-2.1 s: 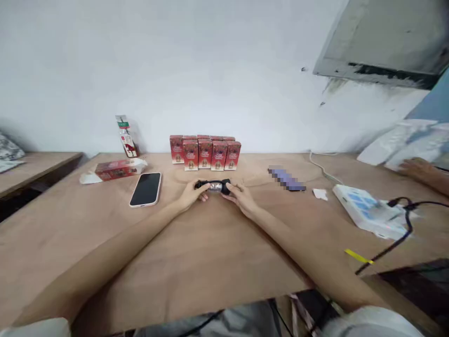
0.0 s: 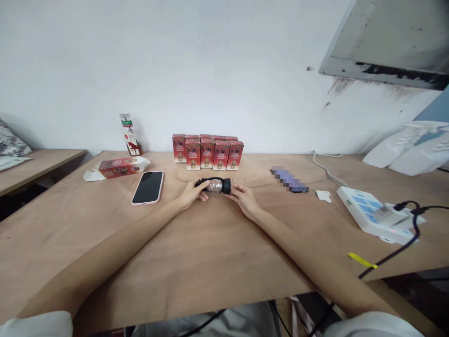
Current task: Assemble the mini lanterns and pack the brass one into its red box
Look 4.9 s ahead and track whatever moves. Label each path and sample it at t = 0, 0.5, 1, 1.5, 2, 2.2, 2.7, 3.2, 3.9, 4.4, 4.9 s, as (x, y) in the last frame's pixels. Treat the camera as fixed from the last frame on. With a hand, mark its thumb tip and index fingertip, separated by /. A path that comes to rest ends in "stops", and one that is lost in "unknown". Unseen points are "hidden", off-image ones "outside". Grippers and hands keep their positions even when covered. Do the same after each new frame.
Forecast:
black mini lantern: (215, 185) (214, 186) (213, 186) (210, 186) (209, 179) (197, 172) (185, 169) (170, 164) stops
left hand: (212, 182)/(209, 184) (212, 180)/(205, 182) (211, 179)/(203, 181) (208, 177)/(203, 180) (206, 177)/(201, 176) (199, 174)/(188, 172) (191, 170)/(181, 163) (182, 165)/(171, 153) (198, 168)/(198, 148) (194, 159)/(201, 150) (203, 167)/(204, 154)
right hand: (228, 188)/(229, 188) (226, 190)/(228, 190) (227, 189)/(228, 190) (224, 194)/(224, 193) (220, 197)/(220, 194) (225, 186)/(230, 187) (223, 186)/(223, 194) (222, 186)/(225, 190) (224, 185)/(224, 188) (225, 185)/(225, 186) (217, 186)/(219, 177)

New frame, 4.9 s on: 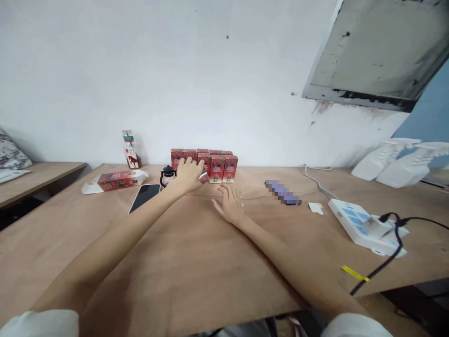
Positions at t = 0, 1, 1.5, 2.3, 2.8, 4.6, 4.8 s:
brass mini lantern: hidden hidden hidden (204, 198) (203, 197) (181, 171) (184, 175)
red lantern box: (196, 172) (205, 210) (205, 210) (204, 211) (204, 211) (257, 181) (257, 181)
left hand: (200, 180)/(201, 168) (211, 194)/(206, 200) (204, 171)/(219, 170) (205, 187)/(211, 178) (196, 194)/(203, 194) (191, 151)/(184, 148) (195, 158)/(186, 154)
right hand: (214, 198)/(216, 190) (201, 215)/(202, 203) (201, 218)/(202, 203) (199, 220)/(200, 203) (200, 218)/(201, 204) (247, 190)/(260, 187) (245, 189)/(267, 184)

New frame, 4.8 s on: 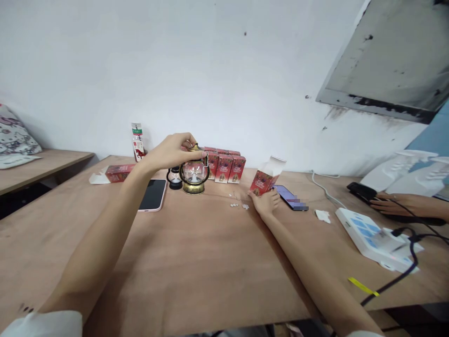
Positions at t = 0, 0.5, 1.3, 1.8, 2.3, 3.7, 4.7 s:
brass mini lantern: (194, 171) (211, 194) (219, 196) stops
left hand: (206, 155)/(197, 151) (225, 182)/(216, 177) (217, 205)/(216, 199) (217, 194)/(212, 196) (221, 179)/(215, 184) (216, 204)/(212, 187) (226, 182)/(214, 176)
right hand: (250, 190)/(274, 187) (207, 211)/(213, 190) (210, 206)/(212, 199) (210, 205)/(212, 196) (208, 210)/(211, 194) (208, 210)/(209, 197) (212, 204)/(213, 198)

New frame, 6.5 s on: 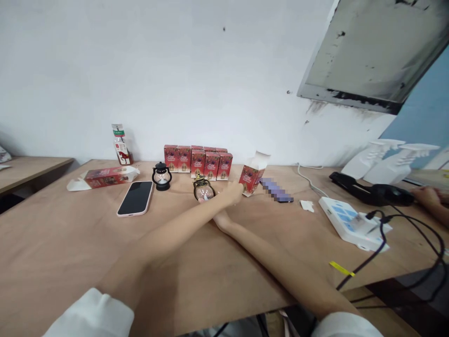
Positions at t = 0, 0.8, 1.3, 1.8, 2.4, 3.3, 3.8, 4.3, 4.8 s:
brass mini lantern: hidden hidden (218, 189) (232, 182) (243, 185) (239, 187) stops
left hand: (245, 195)/(246, 195) (244, 189)/(244, 188) (203, 201)/(203, 204) (217, 193)/(218, 194) (215, 190)/(214, 193) (228, 195)/(229, 187) (227, 197)/(227, 188) (225, 198)/(227, 188) (225, 197)/(228, 185)

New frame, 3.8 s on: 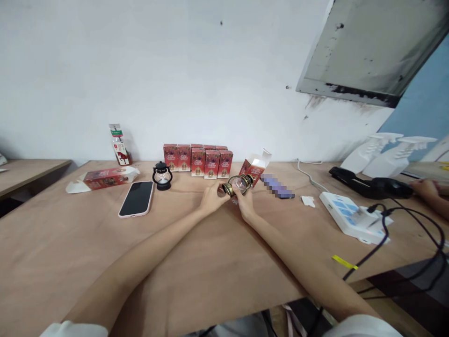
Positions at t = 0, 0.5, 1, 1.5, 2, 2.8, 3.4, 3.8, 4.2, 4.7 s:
brass mini lantern: (237, 184) (238, 184) (239, 184) (242, 184) (250, 182) (241, 184) stops
left hand: (228, 195)/(228, 186) (226, 196)/(228, 186) (226, 195)/(229, 182) (225, 191)/(226, 191) (233, 204)/(231, 204) (227, 190)/(227, 192) stops
right hand: (234, 184)/(236, 181) (233, 185)/(235, 182) (235, 184)/(236, 182) (238, 182)/(238, 181) (248, 181)/(249, 180) (237, 184)/(238, 182) (233, 185)/(235, 183) stops

